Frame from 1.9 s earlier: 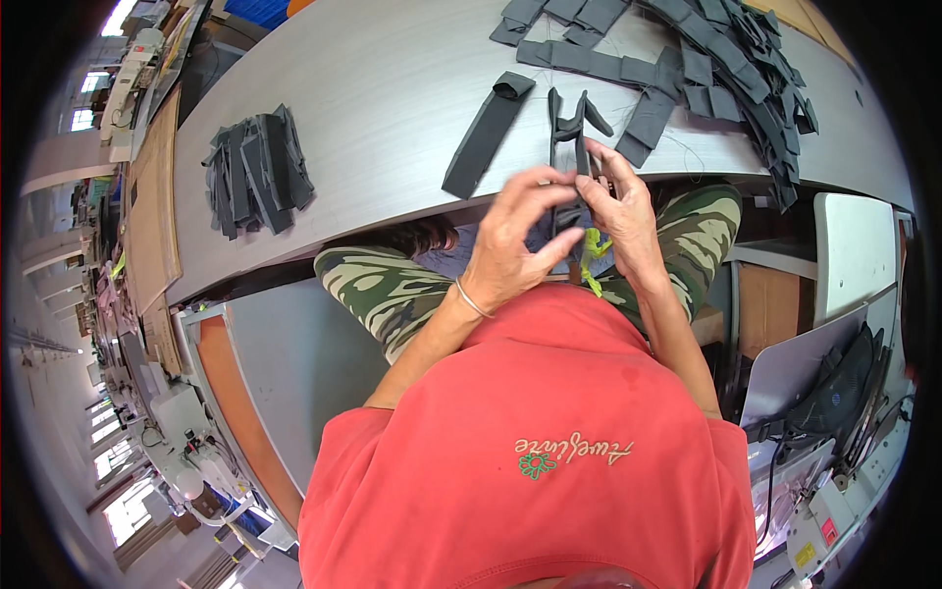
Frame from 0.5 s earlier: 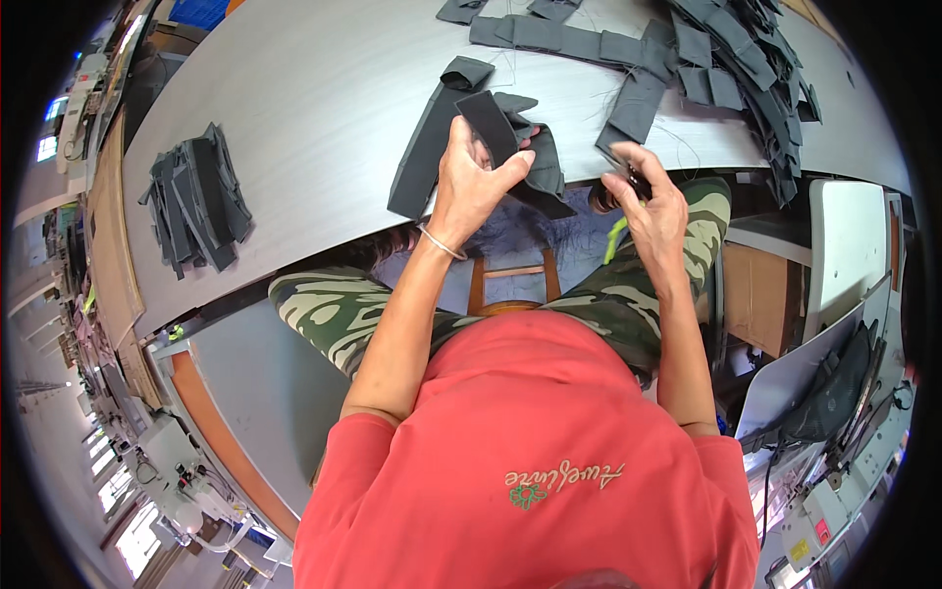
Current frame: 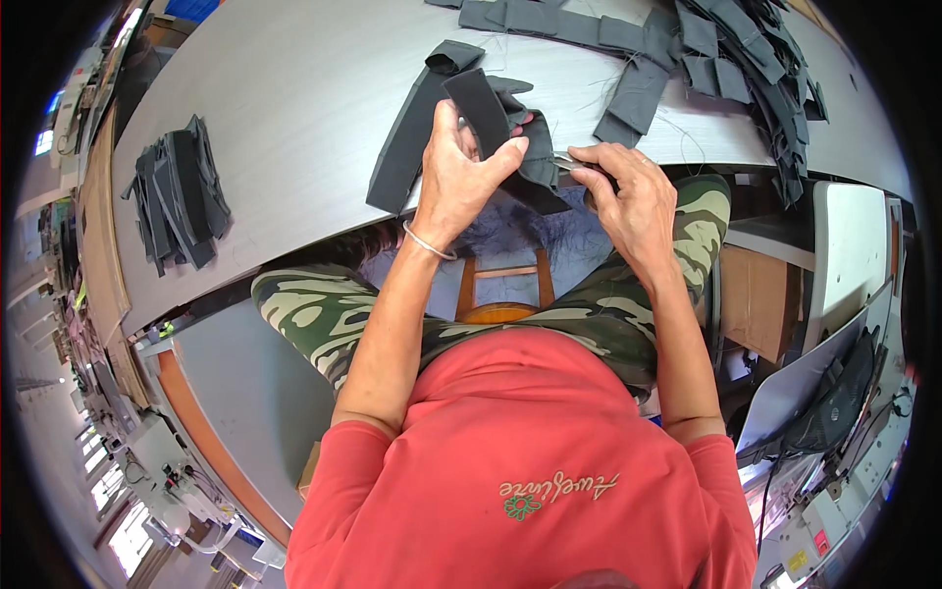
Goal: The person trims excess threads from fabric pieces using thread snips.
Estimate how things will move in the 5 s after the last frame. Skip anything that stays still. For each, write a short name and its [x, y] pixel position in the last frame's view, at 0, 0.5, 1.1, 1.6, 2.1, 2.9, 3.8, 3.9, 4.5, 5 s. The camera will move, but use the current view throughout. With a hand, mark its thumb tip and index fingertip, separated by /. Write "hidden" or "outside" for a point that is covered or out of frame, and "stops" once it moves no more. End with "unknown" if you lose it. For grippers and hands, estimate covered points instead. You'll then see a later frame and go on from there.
dark gray fabric strap: [518, 143] [518, 142] [517, 140] [512, 138] [508, 141] [506, 145] [495, 164] [502, 165] [449, 187] [217, 213]
thread snips with neon yellow cord: [587, 168] [591, 159] [549, 167] [585, 195] [627, 201] hidden [577, 186] [602, 175] [581, 172] [559, 107]
left hand: [520, 140]/[477, 126] [524, 140]/[486, 114] [523, 147]/[486, 113] [518, 151]/[479, 123] [513, 158]/[474, 124] [518, 156]/[493, 111] [496, 165]/[469, 132] [509, 151]/[482, 111] [441, 136]/[415, 106] [254, 182]/[192, 171]
right hand: [578, 173]/[580, 158] [589, 164]/[584, 150] [553, 166]/[547, 156] [562, 207]/[555, 160] [576, 198]/[581, 200] [561, 173]/[539, 157] [557, 194]/[547, 186] [584, 172]/[582, 176] [554, 167]/[564, 170] [565, 107]/[540, 88]

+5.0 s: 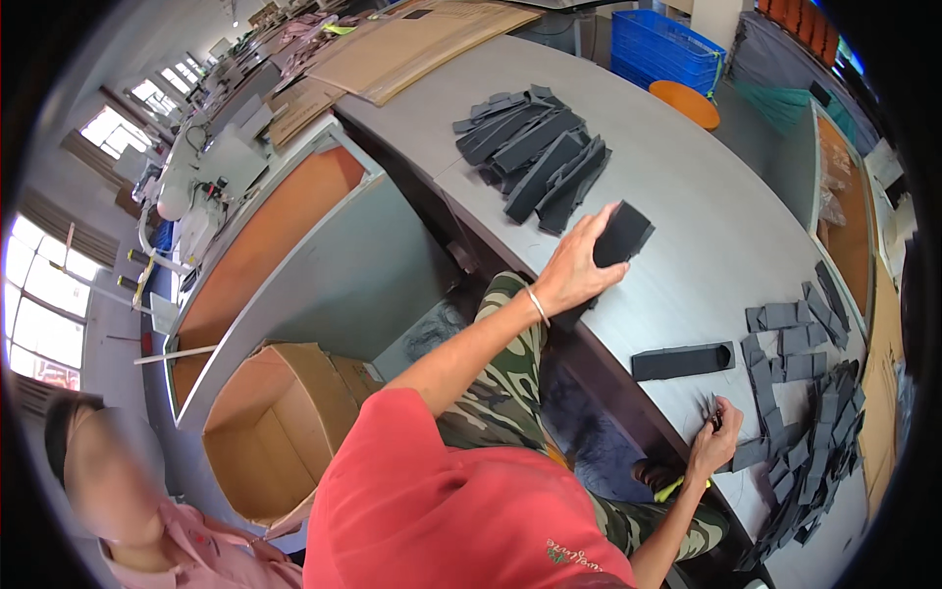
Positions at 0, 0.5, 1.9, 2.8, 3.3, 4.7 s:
dark gray fabric strap: [606, 253] [550, 146] [529, 145] stops
left hand: [624, 269]/[609, 201] [584, 150]/[573, 104] [511, 173]/[519, 169] [500, 151]/[496, 149] [521, 175]/[522, 166] [537, 204]/[528, 216]

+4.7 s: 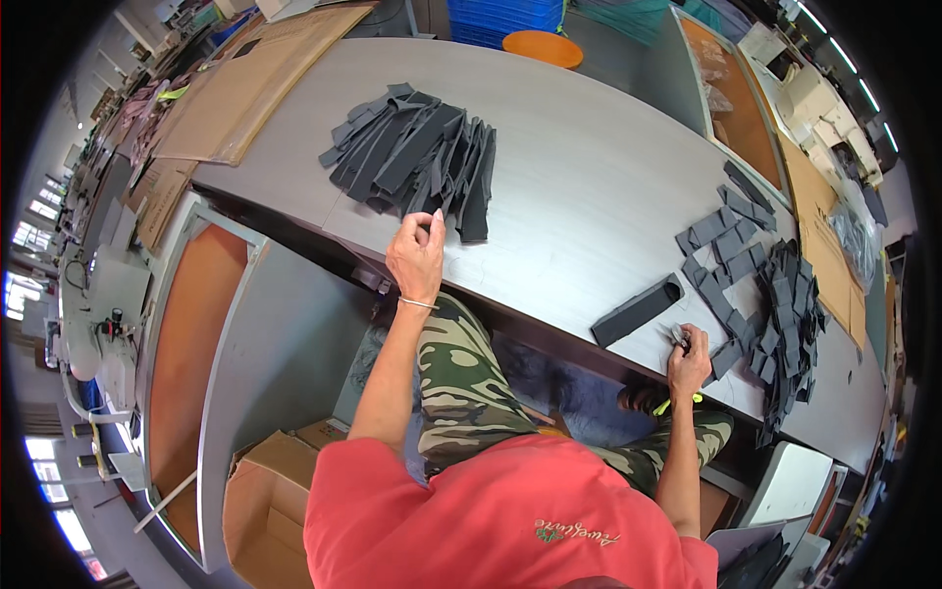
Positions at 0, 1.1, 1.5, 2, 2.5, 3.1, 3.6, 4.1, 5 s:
dark gray fabric strap: [637, 311] [637, 311] [637, 311] [637, 311] [637, 311] [634, 299] [635, 329] [629, 355] [613, 369]
thread snips with neon yellow cord: [680, 339] [661, 336] [659, 335] [661, 335] [668, 336] [658, 332] [667, 338] [665, 364] [669, 356]
left hand: [438, 215]/[432, 229] [594, 320]/[586, 322] [592, 314]/[588, 317] [592, 310]/[589, 314] [597, 309]/[596, 313] [627, 321]/[630, 277] [640, 332]/[633, 305] [640, 368]/[626, 329] [611, 358]/[608, 330]
right hand: [683, 345]/[685, 328] [666, 337]/[671, 324] [663, 341]/[670, 327] [664, 340]/[669, 327] [672, 344]/[676, 331] [660, 341]/[666, 330] [660, 338]/[669, 324] [655, 366]/[664, 344] [667, 357]/[667, 346]

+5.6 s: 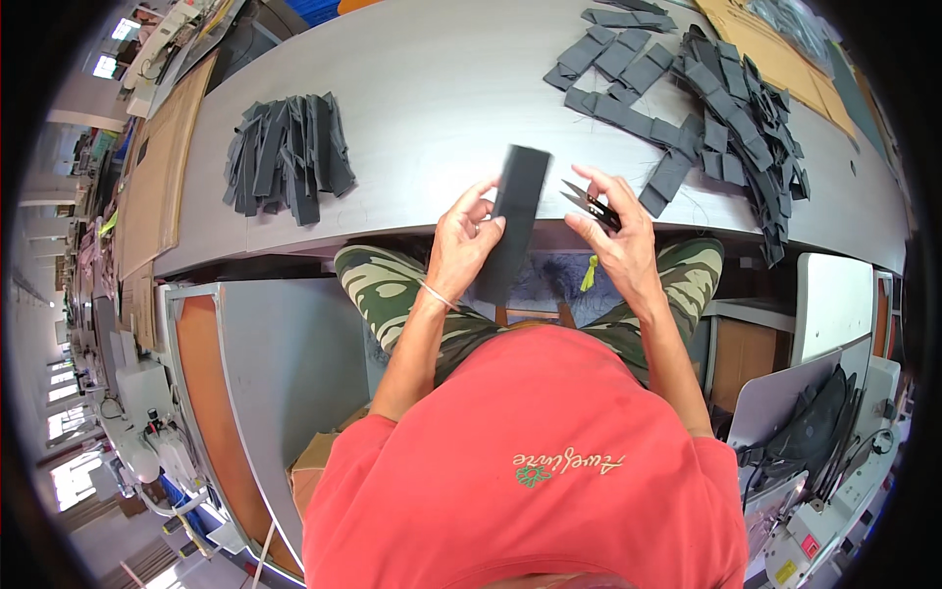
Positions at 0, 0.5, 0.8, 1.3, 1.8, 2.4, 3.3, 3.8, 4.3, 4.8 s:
dark gray fabric strap: [514, 221] [513, 225] [519, 230] [544, 239] [558, 143] [512, 165] [518, 155] [518, 159] [535, 185] [542, 189]
thread snips with neon yellow cord: [595, 206] [619, 203] [603, 199] [599, 215] [646, 185] [586, 211] [596, 213] [585, 202] [597, 166] [598, 163]
left hand: [494, 215]/[490, 171] [519, 208]/[509, 187] [525, 213]/[517, 193] [539, 246]/[542, 217] [527, 218]/[527, 201] [535, 200]/[532, 195] [540, 202]/[546, 173] [536, 203]/[547, 178] [548, 238]/[564, 213] [549, 247]/[572, 221]
right hand: [570, 218]/[577, 177] [596, 208]/[603, 177] [593, 205]/[594, 180] [571, 229]/[575, 195] [620, 180]/[624, 181] [562, 212]/[558, 214] [570, 218]/[570, 215] [578, 209]/[577, 183] [592, 176]/[595, 153] [596, 175]/[600, 154]

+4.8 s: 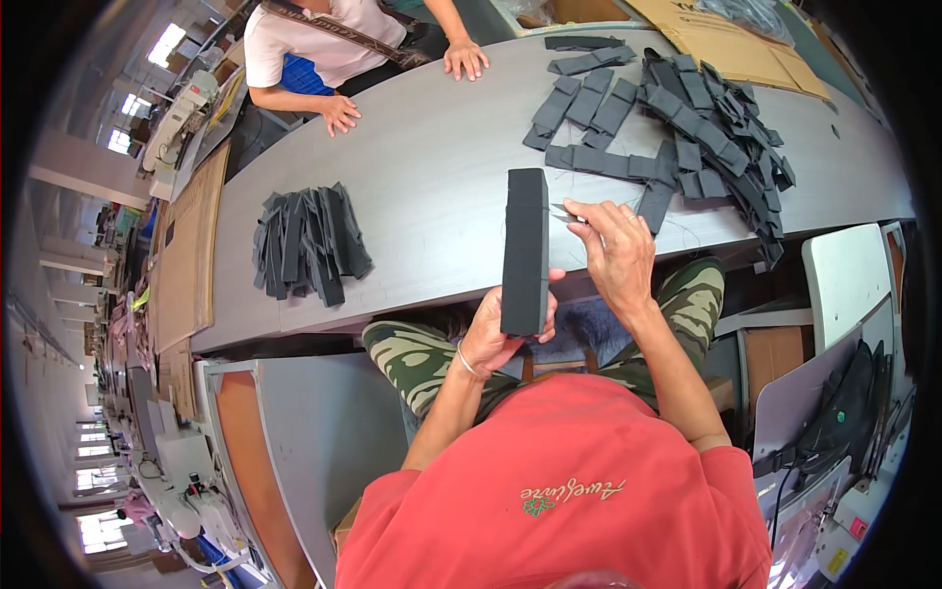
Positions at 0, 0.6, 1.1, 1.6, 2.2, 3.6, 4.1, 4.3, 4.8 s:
dark gray fabric strap: [525, 252] [531, 251] [533, 251] [545, 262] [545, 266] [493, 248] [499, 250] [514, 270] [537, 271]
thread snips with neon yellow cord: [573, 216] [573, 213] [582, 223] [563, 225] [599, 211] hidden [544, 302] [576, 260] [590, 214]
left hand: [537, 303]/[559, 274] [542, 302]/[562, 273] [549, 315]/[563, 279] [557, 322]/[569, 297] [556, 328]/[569, 303] [517, 279]/[525, 263] [528, 281]/[537, 268] [535, 296]/[541, 287] [526, 291]/[533, 284]
right hand: [573, 227]/[572, 207] [578, 223]/[573, 205] [575, 225]/[574, 215] [563, 232]/[564, 217] [585, 217]/[587, 195] unknown

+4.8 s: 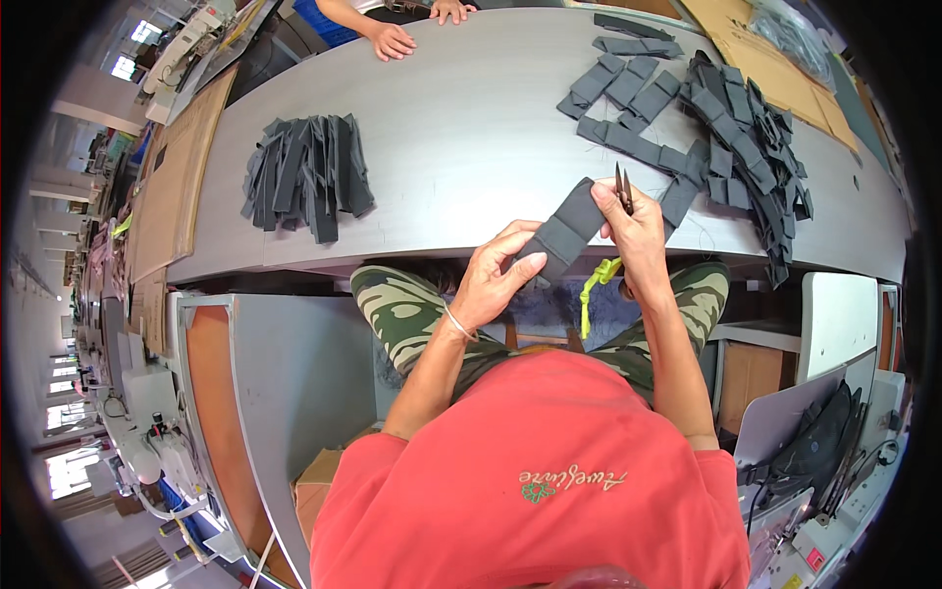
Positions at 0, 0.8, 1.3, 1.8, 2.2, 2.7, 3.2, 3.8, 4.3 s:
dark gray fabric strap: [559, 239] [543, 231] [533, 227] [541, 231] [544, 225] [544, 184] [552, 212] [523, 202] [544, 199]
thread snips with neon yellow cord: [624, 193] [562, 226] [581, 230] [576, 237] [581, 239] [595, 258] [600, 232] [578, 246] [598, 256]
right hand: [592, 188]/[584, 198] [567, 235]/[563, 221] [564, 247]/[561, 209] [560, 245]/[551, 224] [578, 243]/[551, 224] [584, 255]/[574, 235] [573, 236]/[575, 214] [577, 259]/[579, 238] [586, 265]/[588, 230]

